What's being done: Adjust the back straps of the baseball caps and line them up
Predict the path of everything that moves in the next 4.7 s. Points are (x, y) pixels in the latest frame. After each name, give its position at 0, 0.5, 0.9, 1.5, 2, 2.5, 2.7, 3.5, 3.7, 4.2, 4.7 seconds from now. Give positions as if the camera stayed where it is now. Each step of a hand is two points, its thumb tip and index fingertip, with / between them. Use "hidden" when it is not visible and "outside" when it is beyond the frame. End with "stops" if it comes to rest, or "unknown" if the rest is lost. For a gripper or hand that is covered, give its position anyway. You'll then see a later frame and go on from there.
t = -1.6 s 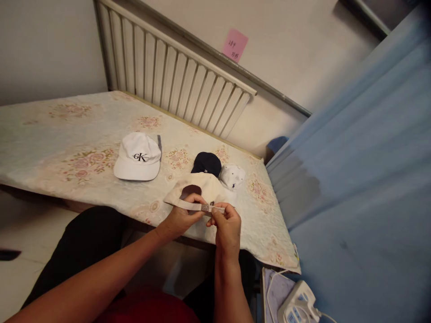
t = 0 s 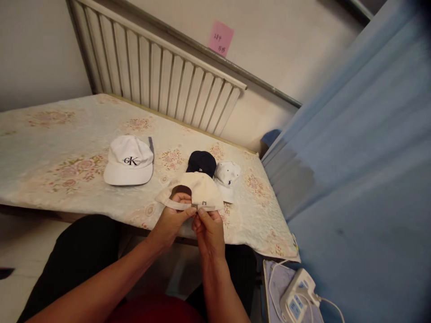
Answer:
beige baseball cap: (192, 188) (198, 189) (200, 194) (201, 193) (200, 193) (197, 193) (197, 191) (195, 192) (195, 192) (195, 192) (198, 193)
left hand: (196, 208)/(191, 201) (177, 194)/(187, 187) (177, 194)/(186, 190) (169, 192)/(183, 186) (192, 208)/(194, 201) (196, 209)/(194, 213) (195, 208)/(194, 212) (193, 207)/(189, 215) (194, 207)/(190, 215) (194, 208)/(191, 215) (175, 193)/(185, 190)
right hand: (200, 209)/(201, 208) (211, 206)/(212, 204) (219, 204)/(218, 197) (227, 204)/(223, 196) (219, 202)/(213, 195) (208, 210)/(209, 204) (205, 210)/(205, 206) (213, 207)/(203, 201) (212, 206)/(201, 202) (211, 206)/(203, 202) (205, 212)/(208, 202)

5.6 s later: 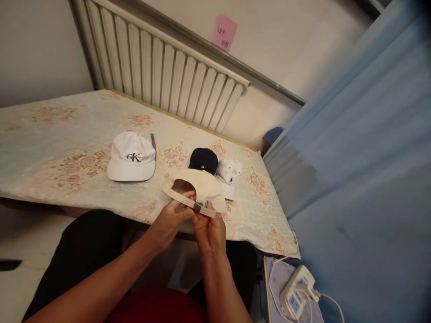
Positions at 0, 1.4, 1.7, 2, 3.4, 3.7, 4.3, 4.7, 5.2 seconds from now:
beige baseball cap: (198, 188) (199, 187) (196, 188) (202, 201) (181, 201) stops
left hand: (195, 209)/(196, 193) (194, 231)/(193, 231) (194, 222)/(193, 220) (189, 220)/(191, 220) (173, 197)/(173, 202) (173, 198)/(172, 204) (174, 201)/(171, 205) stops
right hand: (209, 201)/(207, 195) (209, 202)/(207, 198) (211, 193)/(209, 191) (215, 185)/(212, 187) (178, 200)/(176, 202) (177, 202)/(175, 202) (178, 204)/(175, 200) (178, 205)/(177, 194) (175, 210)/(175, 196)

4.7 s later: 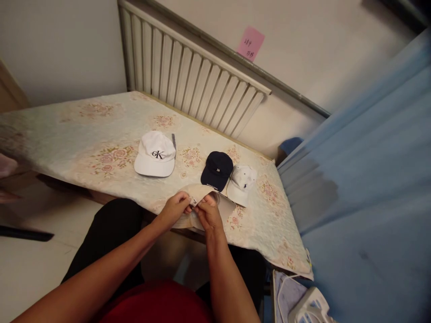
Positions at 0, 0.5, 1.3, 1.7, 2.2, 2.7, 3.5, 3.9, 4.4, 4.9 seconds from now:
left hand: (192, 198)/(191, 203) (193, 198)/(190, 204) (190, 199)/(189, 204) (190, 199)/(188, 204) (192, 201)/(190, 203) (192, 205)/(190, 205) (193, 207)/(187, 207) (191, 208)/(187, 207) (192, 206)/(188, 206) (194, 203)/(188, 208)
right hand: (198, 202)/(197, 192) (195, 207)/(195, 194) (196, 207)/(195, 198) (194, 206)/(195, 199) (195, 206)/(197, 199) (195, 206)/(196, 200) stops

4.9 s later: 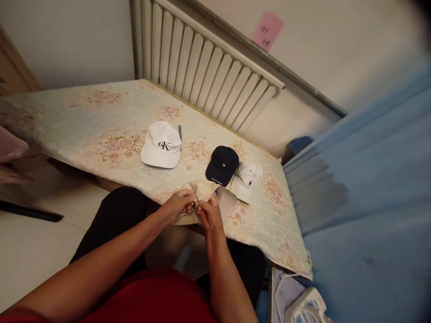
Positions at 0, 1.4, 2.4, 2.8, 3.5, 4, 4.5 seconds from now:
beige baseball cap: (199, 197) (200, 196) (199, 196) (199, 195) (210, 187) (220, 185) (223, 187)
left hand: (199, 196)/(193, 200) (198, 202)/(195, 200) (197, 200)/(193, 203) (202, 222)/(204, 225) (205, 178)/(207, 173) (219, 180)/(221, 174) (224, 189)/(221, 188)
right hand: (199, 202)/(201, 196) (202, 201)/(203, 194) (198, 196)/(200, 201) (200, 192)/(204, 197) (210, 187)/(208, 183) (229, 190)/(229, 189) (227, 194)/(225, 190)

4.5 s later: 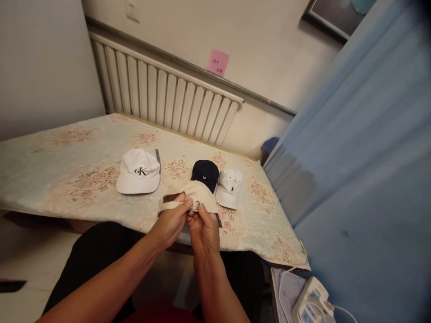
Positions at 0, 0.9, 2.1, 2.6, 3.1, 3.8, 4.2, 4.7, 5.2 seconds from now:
beige baseball cap: (195, 198) (203, 194) (201, 199) (201, 199) (202, 197) (205, 198) (204, 203) (199, 200) (198, 199)
left hand: (195, 199)/(193, 200) (177, 194)/(183, 184) (170, 195)/(177, 184) (172, 195)/(179, 185) (170, 193)/(182, 185) (183, 195)/(192, 187) (189, 199)/(196, 191) (179, 194)/(187, 186) (180, 198)/(183, 186)
right hand: (199, 204)/(198, 201) (218, 207)/(219, 200) (232, 210)/(227, 201) (229, 208)/(224, 200) (230, 208)/(227, 200) (229, 210)/(219, 196) (216, 205)/(216, 196) (227, 206)/(223, 193) (222, 206)/(220, 194)

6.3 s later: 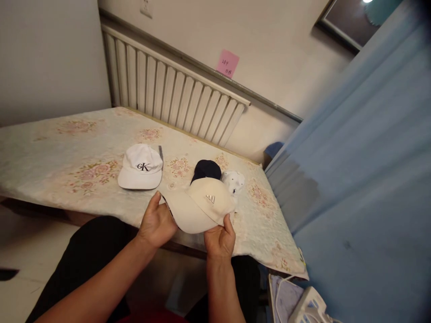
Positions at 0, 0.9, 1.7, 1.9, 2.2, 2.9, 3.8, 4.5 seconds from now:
beige baseball cap: (203, 203) (207, 205) (193, 207) (193, 208) (193, 210) (191, 213) (197, 200) (188, 195)
left hand: (164, 191)/(181, 187) (186, 196)/(196, 198) (179, 192)/(188, 192) (179, 193)/(188, 190) (179, 195)/(187, 188) (178, 188)/(185, 187) (175, 190)/(184, 184) (168, 182)/(176, 175)
right hand: (228, 211)/(223, 201) (225, 211)/(224, 206) (216, 209)/(216, 205) (219, 207)/(217, 205) (221, 208)/(217, 205) (218, 209)/(214, 206) (214, 189)/(213, 187) (204, 177)/(204, 180)

